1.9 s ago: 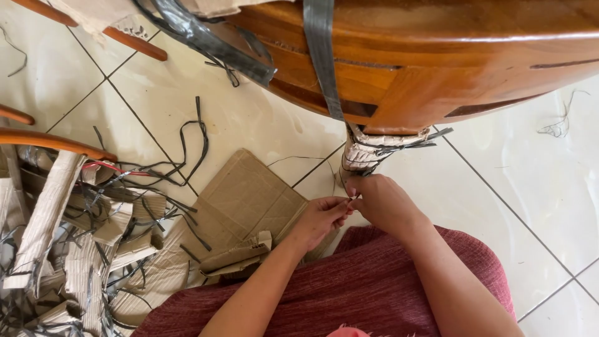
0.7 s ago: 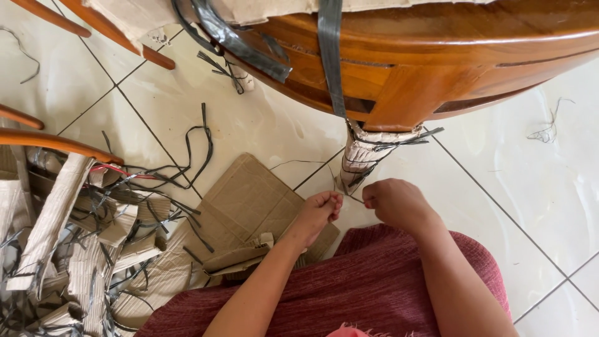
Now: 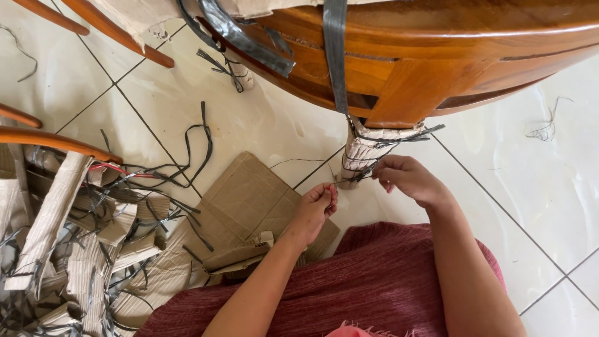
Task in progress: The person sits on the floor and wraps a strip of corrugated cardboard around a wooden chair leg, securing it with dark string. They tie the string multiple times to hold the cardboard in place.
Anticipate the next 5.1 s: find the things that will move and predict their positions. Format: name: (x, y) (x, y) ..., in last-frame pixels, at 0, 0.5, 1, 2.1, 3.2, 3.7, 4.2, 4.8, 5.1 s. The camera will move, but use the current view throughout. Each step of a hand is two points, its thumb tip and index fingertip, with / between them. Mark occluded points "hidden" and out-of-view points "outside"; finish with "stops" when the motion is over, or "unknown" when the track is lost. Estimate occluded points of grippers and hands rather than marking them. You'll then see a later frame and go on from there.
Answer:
left hand: (331, 188)/(337, 193) (332, 187)/(337, 193) (331, 186)/(337, 192) (330, 184)/(337, 190) (330, 186)/(335, 189) (328, 185)/(331, 187) (328, 185)/(331, 189) (351, 187)/(351, 188) (354, 190)/(352, 188)
right hand: (381, 172)/(374, 180) (372, 194)/(365, 200) (370, 196)/(363, 190) (367, 195)/(368, 196) (366, 202)/(365, 202) (366, 198)/(368, 198) (367, 197)/(367, 198) stops

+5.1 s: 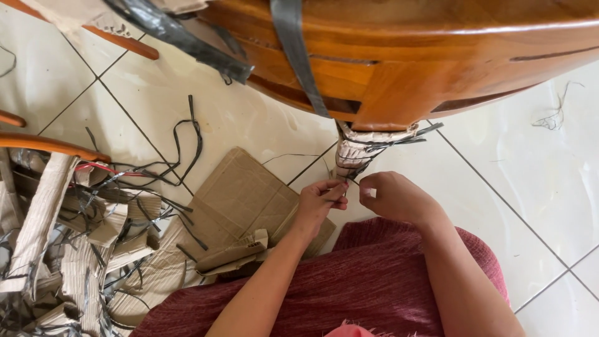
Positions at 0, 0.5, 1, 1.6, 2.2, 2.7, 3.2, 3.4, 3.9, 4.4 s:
right hand: (363, 198)/(357, 195) (358, 206)/(355, 208) (366, 174)/(365, 181) (356, 185)/(356, 189) (358, 192)/(355, 185) (352, 186)/(353, 185) (354, 187)/(357, 185) (354, 187)/(357, 185) (355, 188)/(362, 190) (352, 188)/(362, 191)

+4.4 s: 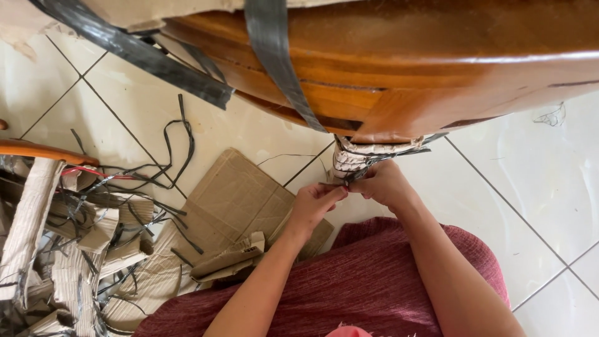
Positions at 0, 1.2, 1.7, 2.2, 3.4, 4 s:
left hand: (347, 190)/(343, 191) (343, 192)/(346, 185) (344, 187)/(345, 188) (331, 184)/(331, 183) (301, 276)/(302, 260) outside
right hand: (349, 190)/(360, 193) (353, 193)/(362, 192) (355, 194)/(365, 191) (366, 181)/(370, 183) (355, 254)/(359, 242) (315, 308)/(321, 301)

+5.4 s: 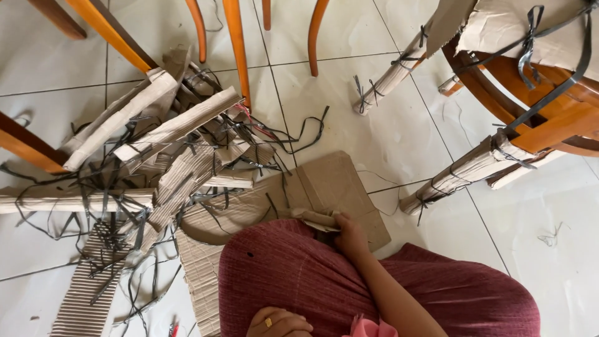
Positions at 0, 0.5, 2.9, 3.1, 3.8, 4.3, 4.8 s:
long corrugated cardboard strip: (316, 219) (361, 204) (197, 115) (197, 115) (197, 115) (197, 115) (193, 99)
folded corrugated cardboard piece: (319, 228) (352, 222) (112, 149) stops
left hand: (300, 329)/outside outside (203, 291)/(194, 278) (202, 289)/(192, 275) (174, 102)/(181, 91) (287, 164)/(282, 170) (254, 121)/(256, 129)
right hand: (341, 234)/(333, 224) (369, 232)/(372, 219) (174, 167)/(189, 177) (179, 158)/(188, 169) (283, 136)/(283, 133) (241, 121)/(238, 117) (232, 88)/(225, 85)

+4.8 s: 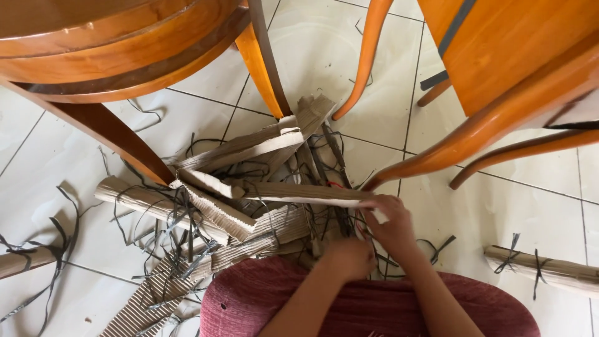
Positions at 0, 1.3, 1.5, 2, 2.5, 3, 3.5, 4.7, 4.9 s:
long corrugated cardboard strip: (314, 196) (446, 226) (401, 212) (402, 176) (387, 217) (398, 216) (408, 171) (411, 225) (413, 229)
long dark string: (431, 250) (431, 250) (431, 250) (431, 250) (431, 250) (419, 246) (427, 226) (418, 249) (418, 252)
left hand: (373, 264)/(368, 266) (368, 232)/(356, 210) (393, 226)/(377, 182) (412, 190)/(408, 188) (382, 227)/(376, 223) (400, 230)/(394, 226) (411, 181)/(405, 173) (434, 242)/(440, 215) (436, 253)/(441, 226)
right hand: (365, 211)/(359, 205) (495, 239)/(500, 242) (471, 226)/(466, 227) (443, 196)/(486, 173) (421, 232)/(421, 224) (380, 236)/(381, 240) (418, 188)/(427, 166) (407, 231)/(405, 226) (409, 236)/(405, 230)

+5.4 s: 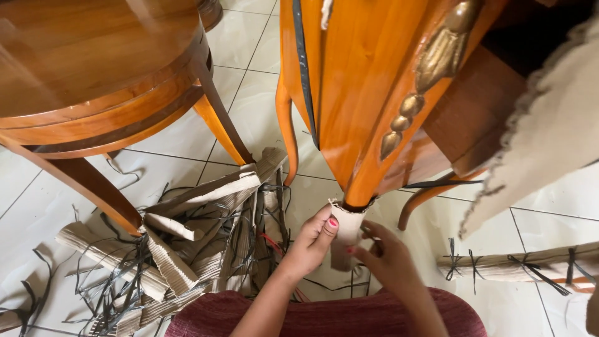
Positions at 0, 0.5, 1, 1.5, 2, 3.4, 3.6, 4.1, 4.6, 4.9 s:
long corrugated cardboard strip: (345, 232) (342, 228) (340, 230) (332, 229) (351, 218) stops
long dark string: (367, 242) (397, 208) (365, 231) (326, 204) (319, 233) (360, 233) (359, 232) (347, 234) (352, 225) (357, 219)
left hand: (337, 219)/(352, 208) (336, 219)/(354, 214) (338, 219)/(356, 205) (338, 211)/(341, 188) (336, 244)/(338, 238) (359, 239)/(370, 229) (363, 240)/(369, 233) (354, 238)/(361, 241) (357, 241)/(365, 247) (356, 235)/(367, 238)
right hand: (353, 246)/(359, 224) (411, 226)/(411, 211) (369, 236)/(369, 215) (355, 229)/(363, 219) (349, 230)/(359, 223) (376, 261)/(365, 253) (389, 260)/(394, 249) (366, 235)/(365, 234) (377, 236)/(367, 227) (369, 239)/(367, 231)

